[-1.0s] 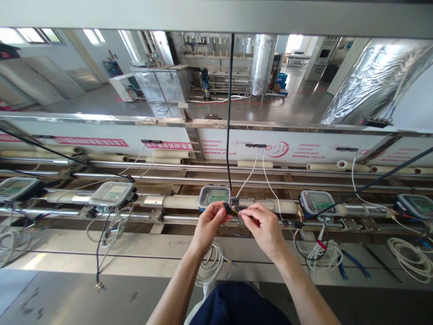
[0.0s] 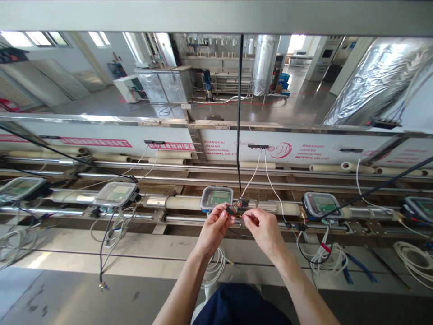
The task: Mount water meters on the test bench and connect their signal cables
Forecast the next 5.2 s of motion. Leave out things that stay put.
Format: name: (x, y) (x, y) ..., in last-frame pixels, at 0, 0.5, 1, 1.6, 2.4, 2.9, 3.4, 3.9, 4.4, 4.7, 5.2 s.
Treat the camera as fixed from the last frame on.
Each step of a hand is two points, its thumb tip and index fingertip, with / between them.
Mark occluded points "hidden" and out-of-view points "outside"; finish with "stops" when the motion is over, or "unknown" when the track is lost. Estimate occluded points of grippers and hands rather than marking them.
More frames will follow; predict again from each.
black meter signal cable: (239, 235) (238, 234) (238, 232) (240, 232) (246, 235) (249, 237) (248, 231) (229, 240) hidden hidden hidden
black test cable with clip connector: (239, 122) (237, 124) (234, 124) (234, 124) (240, 124) (242, 125) (241, 162) stops
black meter signal cable: (101, 249) (101, 249) (101, 249) (101, 249) (101, 249) (101, 249) (101, 249) (101, 249) (101, 249) (92, 253) (73, 261)
left hand: (227, 213)/(228, 208) (230, 212)/(227, 210) (237, 212)/(231, 210) (239, 214)/(232, 213) (241, 219)/(238, 217) (243, 222)/(242, 218) (244, 228)/(243, 223) (159, 317)/(165, 311) outside outside outside/(29, 261)
right hand: (246, 217)/(243, 221) (248, 217)/(245, 220) (247, 219)/(247, 225) (248, 218)/(247, 226) (251, 219)/(246, 222) (252, 220)/(248, 223) (258, 227)/(249, 219) (178, 288)/(171, 283) outside unknown

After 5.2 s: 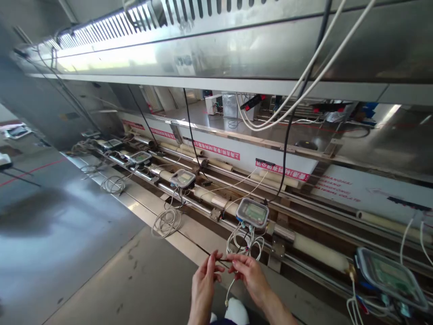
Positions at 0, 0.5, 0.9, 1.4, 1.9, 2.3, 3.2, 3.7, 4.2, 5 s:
black meter signal cable: (227, 261) (242, 241) (232, 249) (230, 246) (231, 249) (232, 254) (235, 258) (243, 261) (252, 264) (241, 273)
black test cable with clip connector: (287, 135) (287, 135) (287, 135) (287, 135) (287, 135) (287, 135) (287, 135) (287, 135) (306, 142) (320, 189)
left hand: (217, 255)/(219, 253) (240, 237)/(240, 250) (229, 219)/(228, 223) (228, 217)/(228, 223) (231, 220)/(231, 226) (235, 227)/(236, 233) (235, 224)/(233, 231) (246, 228)/(244, 233) (266, 199)/(267, 193) (238, 238)/(238, 236)
right hand: (232, 262)/(228, 259) (241, 216)/(238, 220) (225, 220)/(223, 234) (229, 224)/(226, 231) (235, 231)/(230, 230) (231, 235)/(224, 245) (237, 235)/(235, 241) (249, 236)/(248, 242) (270, 244)/(268, 252) (243, 257)/(241, 264)

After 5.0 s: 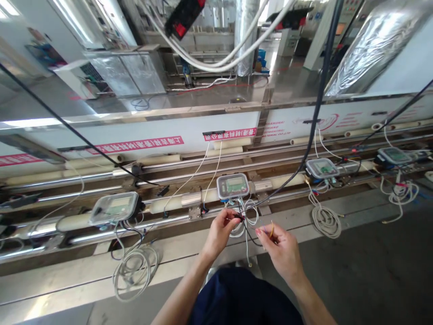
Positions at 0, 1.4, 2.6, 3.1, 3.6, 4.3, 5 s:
black meter signal cable: (256, 243) (246, 255) (244, 247) (244, 246) (243, 249) (232, 250) (227, 232)
black test cable with clip connector: (315, 126) (284, 113) (277, 108) (275, 108) (275, 108) (276, 107) (284, 94)
white test lead with black clip: (214, 174) (214, 174) (214, 174) (214, 174) (214, 174) (215, 175) (219, 167)
left hand: (239, 220)/(237, 217) (233, 233)/(228, 229) (237, 229)/(225, 223) (236, 228)/(223, 224) (235, 229)/(224, 221) (203, 216)/(208, 211) (205, 207)/(207, 198)
right hand: (259, 232)/(258, 238) (244, 237)/(245, 242) (246, 232)/(244, 237) (245, 231)/(243, 235) (242, 231)/(242, 227) (235, 236)/(230, 237) (225, 220)/(222, 226)

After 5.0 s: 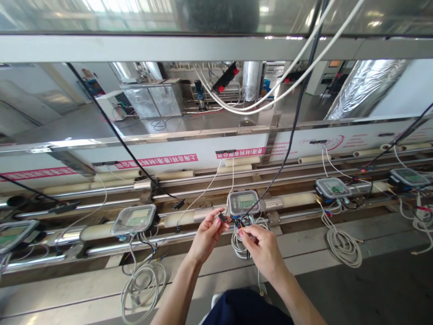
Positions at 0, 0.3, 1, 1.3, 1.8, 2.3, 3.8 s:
black meter signal cable: (245, 244) (244, 241) (243, 241) (243, 240) (239, 244) (241, 244) (212, 253)
black test cable with clip connector: (294, 126) (298, 127) (299, 128) (298, 127) (304, 129) (298, 129) (266, 159)
black meter signal cable: (150, 251) (150, 251) (150, 251) (150, 251) (150, 251) (150, 251) (122, 261)
left hand: (222, 220)/(223, 211) (232, 218)/(227, 215) (235, 220)/(227, 220) (239, 223)/(230, 217) (239, 222)/(228, 218) (240, 221)/(230, 218) (143, 266)/(153, 263)
right hand: (242, 232)/(238, 239) (243, 226)/(240, 233) (243, 225)/(240, 232) (247, 224)/(244, 235) (246, 227)/(245, 238) (246, 224)/(245, 234) (150, 287)/(152, 282)

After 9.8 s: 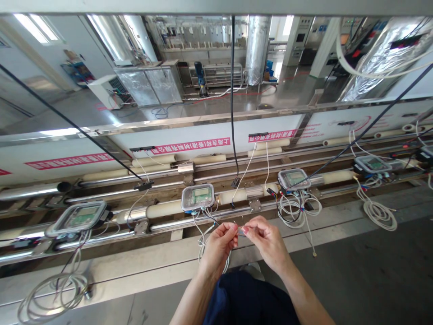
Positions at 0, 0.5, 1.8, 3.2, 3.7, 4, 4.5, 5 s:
black meter signal cable: (236, 246) (241, 233) (217, 222) (218, 224) (218, 223) (218, 223) (221, 226) (216, 228)
black test cable with clip connector: (232, 106) (232, 106) (210, 122) (219, 119) (220, 120) (220, 120) (231, 121) (234, 118)
left hand: (238, 227)/(236, 231) (237, 203)/(232, 198) (241, 221)/(236, 219) (239, 225)/(243, 224) (239, 225)/(242, 227) (239, 225)/(242, 226) (248, 235)/(251, 237) (240, 231)/(242, 237)
right hand: (246, 229)/(244, 232) (257, 219)/(256, 225) (248, 226)/(250, 232) (247, 229)/(247, 236) (246, 229)/(248, 236) (245, 228)/(247, 237) (249, 226)/(249, 232) (247, 235)/(242, 234)

